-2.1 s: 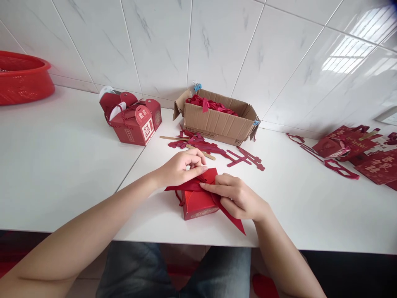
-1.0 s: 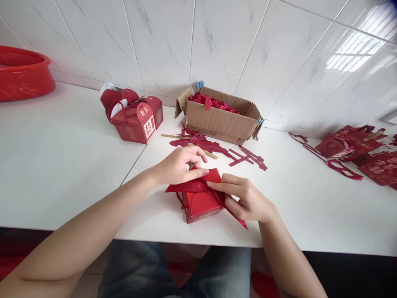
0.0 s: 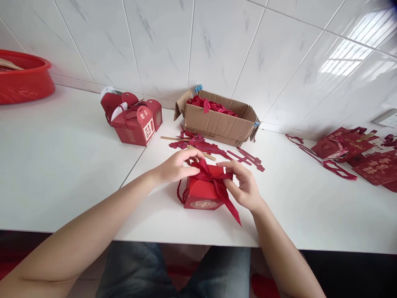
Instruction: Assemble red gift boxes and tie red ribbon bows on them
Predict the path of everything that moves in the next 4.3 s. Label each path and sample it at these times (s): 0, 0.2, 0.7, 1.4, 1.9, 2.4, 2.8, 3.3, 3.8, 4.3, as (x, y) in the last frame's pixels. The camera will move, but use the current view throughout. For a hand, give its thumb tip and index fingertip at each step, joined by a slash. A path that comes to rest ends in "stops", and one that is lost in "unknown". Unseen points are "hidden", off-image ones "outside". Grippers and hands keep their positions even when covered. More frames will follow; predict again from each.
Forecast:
left hand: (198, 169)/(204, 165) (205, 169)/(205, 167) (201, 168)/(201, 166) (196, 167)/(202, 158) (194, 167)/(203, 157) (195, 167)/(203, 156) (195, 167)/(203, 156) (195, 168)/(204, 156) (197, 166)/(203, 155) (200, 170)/(205, 158)
right hand: (229, 180)/(218, 168) (229, 177)/(219, 168) (230, 176)/(219, 166) (231, 176)/(227, 170) (231, 177)/(228, 170) (232, 177)/(229, 170) (232, 176)/(229, 170) (231, 176)/(229, 169) (230, 176)/(230, 169) (225, 172)/(227, 169)

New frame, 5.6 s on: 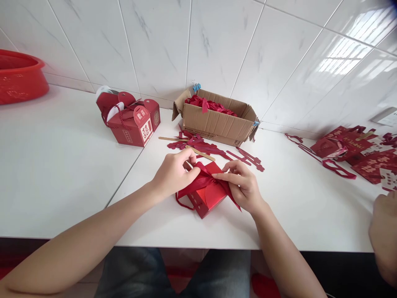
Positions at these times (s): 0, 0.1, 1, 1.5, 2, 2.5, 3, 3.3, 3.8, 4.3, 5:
red gift box with gold emblem: (207, 193) (206, 193) (207, 193) (207, 193) (210, 193) (209, 198) (206, 200) (206, 201) (206, 201) (206, 201) (208, 181)
red satin ribbon bow: (210, 177) (210, 177) (209, 179) (210, 179) (214, 179) (216, 180) (215, 184) (215, 184) (215, 185) (215, 180) (211, 173)
left hand: (195, 168)/(193, 167) (195, 168)/(194, 168) (193, 169)/(194, 171) (193, 168)/(194, 172) (199, 170)/(198, 167) (213, 184)/(213, 177) (211, 184)/(208, 188) (212, 185)/(208, 189) (212, 185)/(208, 190) (211, 183)/(213, 172) (195, 152)/(200, 144)
right hand: (231, 176)/(212, 178) (231, 176)/(212, 179) (229, 177)/(211, 180) (230, 177)/(212, 180) (233, 173)/(222, 160) (224, 174)/(220, 163) (223, 174)/(222, 164) (224, 174)/(223, 165) (225, 174)/(223, 167) (221, 182)/(216, 167) (220, 198)/(219, 154)

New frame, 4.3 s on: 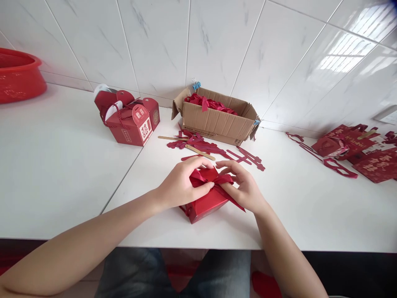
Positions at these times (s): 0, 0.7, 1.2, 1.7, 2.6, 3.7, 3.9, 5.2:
red gift box with gold emblem: (206, 201) (208, 181) (210, 157) (202, 146) (210, 159) (210, 171) (214, 179) (292, 157)
red satin ribbon bow: (215, 180) (211, 173) (212, 152) (205, 141) (215, 149) (219, 160) (221, 166) (305, 150)
flat tan strip: (200, 152) hidden hidden hidden hidden hidden hidden (214, 167)
left hand: (211, 183)/(213, 172) (195, 152)/(200, 143) (204, 176)/(191, 131) (202, 166)/(182, 133) (213, 174)/(206, 147) (208, 182)/(217, 163) (207, 173)/(208, 150) (199, 167)/(190, 170)
right hand: (222, 182)/(216, 167) (221, 198)/(219, 153) (222, 174)/(229, 146) (218, 179)/(218, 183) (221, 168)/(222, 171) (260, 165)/(251, 171) (237, 168)/(230, 153) (281, 155)/(320, 162)

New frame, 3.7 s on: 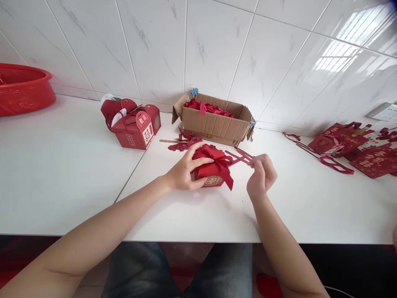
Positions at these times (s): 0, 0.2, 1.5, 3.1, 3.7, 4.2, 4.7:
red gift box with gold emblem: (208, 170) (212, 177) (285, 155) (269, 136) stops
red satin ribbon bow: (216, 160) (218, 164) (298, 148) (279, 132) stops
red gift box with printed flaps: (133, 129) (133, 129) (133, 129) (153, 122) (208, 176) (203, 166) (198, 158)
left hand: (207, 180)/(215, 162) (206, 171)/(206, 150) (198, 167)/(190, 170) (159, 129)/(129, 110) (200, 188)/(203, 153) unknown
right hand: (253, 162)/(246, 168) (232, 166)/(226, 152) (276, 154)/(313, 159) (254, 155)/(268, 146) (215, 127)/(211, 117) unknown

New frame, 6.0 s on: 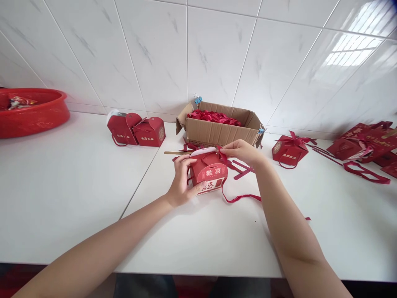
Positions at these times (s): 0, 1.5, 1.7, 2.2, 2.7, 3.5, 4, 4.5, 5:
long red satin ribbon: (228, 199) (223, 210) (223, 211) (225, 208) (222, 208) (223, 202) (220, 202) (218, 203) (222, 183)
right hand: (219, 152)/(222, 160) (229, 180)/(218, 178) (228, 179)/(218, 178) (222, 170)/(219, 164) (221, 174)/(217, 164) (217, 167)/(215, 165) (214, 167)/(211, 161) (214, 171)/(209, 169) (231, 137)/(227, 129)

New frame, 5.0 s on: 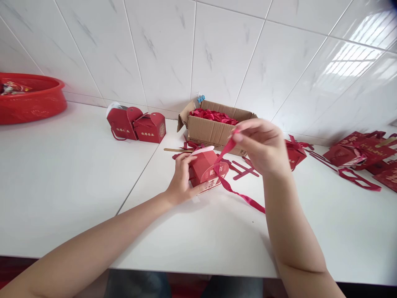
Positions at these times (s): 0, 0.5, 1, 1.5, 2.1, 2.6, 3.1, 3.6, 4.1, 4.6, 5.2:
red gift box with printed flaps: (207, 169) (208, 170) (209, 172) (210, 172) (211, 174) (211, 176) (213, 176) (226, 181) (243, 186) (234, 204) (236, 219)
long red satin ribbon: (225, 182) (218, 193) (218, 194) (219, 196) (219, 197) (249, 177) (290, 149) (291, 141) (296, 145) (282, 157) (288, 147)
left hand: (209, 185)/(198, 159) (210, 186)/(199, 153) (211, 188)/(202, 154) (211, 189)/(202, 154) (211, 191)/(202, 156) (208, 191)/(199, 157) (188, 157)/(187, 157) (209, 146)/(204, 157) (241, 91)/(238, 111) (243, 94)/(240, 87) (262, 62)/(245, 68)
right hand: (236, 137)/(232, 129) (213, 152)/(215, 134) (209, 153)/(209, 139) (207, 153)/(206, 143) (208, 151)/(207, 145) unknown

